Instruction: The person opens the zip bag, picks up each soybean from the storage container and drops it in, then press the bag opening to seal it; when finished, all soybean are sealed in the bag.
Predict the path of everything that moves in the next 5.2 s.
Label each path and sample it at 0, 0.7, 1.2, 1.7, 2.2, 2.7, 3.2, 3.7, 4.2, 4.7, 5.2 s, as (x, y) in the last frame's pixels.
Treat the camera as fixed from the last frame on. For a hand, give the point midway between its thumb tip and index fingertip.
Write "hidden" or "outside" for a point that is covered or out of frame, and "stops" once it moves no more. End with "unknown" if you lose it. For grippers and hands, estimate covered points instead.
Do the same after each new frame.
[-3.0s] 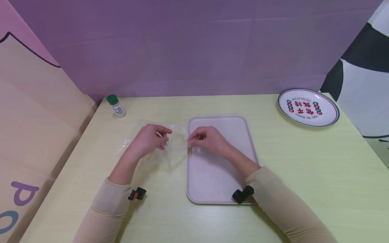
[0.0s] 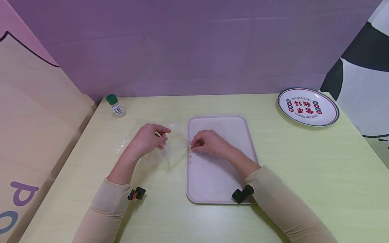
small yellow soybean: (191, 147) (192, 148) (192, 142) (192, 137) (189, 138) (189, 139) (188, 139) hidden hidden hidden hidden
right hand: (201, 149) (202, 148) (201, 142) (200, 136) (198, 137) (197, 139) (197, 140) (197, 138) (199, 139) (199, 146) (199, 148)

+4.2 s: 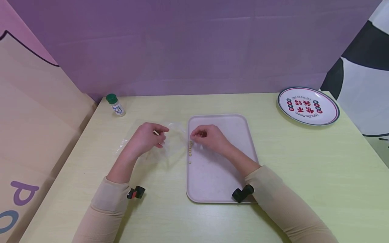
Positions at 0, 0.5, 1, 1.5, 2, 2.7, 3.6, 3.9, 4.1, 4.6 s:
small yellow soybean: (190, 150) (190, 150) (190, 150) (190, 150) (190, 150) (191, 149) (192, 137) (191, 136) (190, 136) (188, 139)
right hand: (199, 138) (199, 145) (199, 147) (199, 148) (199, 148) (200, 149) (200, 138) (199, 136) (199, 136) (197, 140)

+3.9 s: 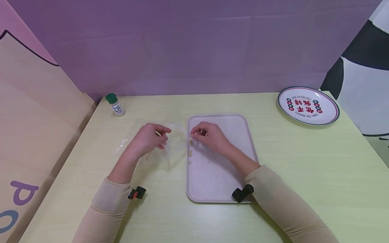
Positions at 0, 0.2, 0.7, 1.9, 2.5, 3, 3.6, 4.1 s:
right hand: (199, 135) (199, 136) (197, 140) (198, 143) (198, 150) (199, 151) stops

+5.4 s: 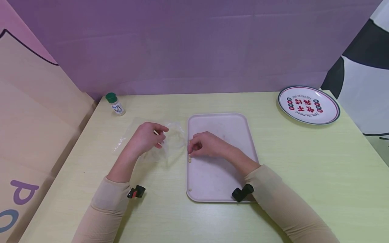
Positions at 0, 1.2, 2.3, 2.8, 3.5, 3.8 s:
small yellow soybean: (190, 155) (189, 150) (189, 140) (188, 141) (187, 143) hidden
right hand: (198, 153) (199, 149) (198, 140) (196, 142) stops

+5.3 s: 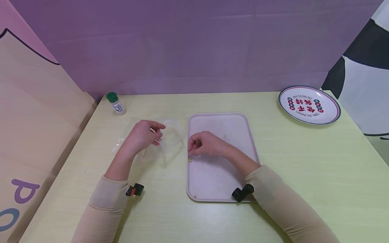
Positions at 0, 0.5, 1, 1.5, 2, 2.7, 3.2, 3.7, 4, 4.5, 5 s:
small yellow soybean: (190, 159) (190, 159) (190, 158) (190, 157) (190, 156) (190, 154) (190, 150) (191, 145) (191, 143) (191, 141) (190, 140)
right hand: (198, 152) (198, 155) (198, 157) (199, 155) (200, 154) (200, 153) (199, 149) (200, 145) (201, 142) (200, 139) (199, 140)

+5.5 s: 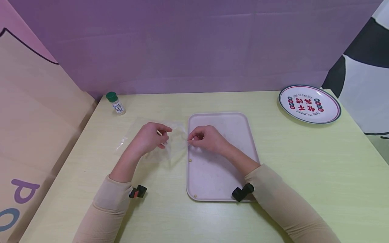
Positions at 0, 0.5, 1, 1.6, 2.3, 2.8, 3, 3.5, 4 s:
small yellow soybean: (190, 161) (190, 161) (190, 161) (190, 161) (190, 159) (189, 157) (189, 156) (190, 156) (189, 151)
right hand: (197, 142) (197, 141) (197, 143) (198, 156) (199, 157) (199, 154) (199, 154) (199, 154) (199, 149)

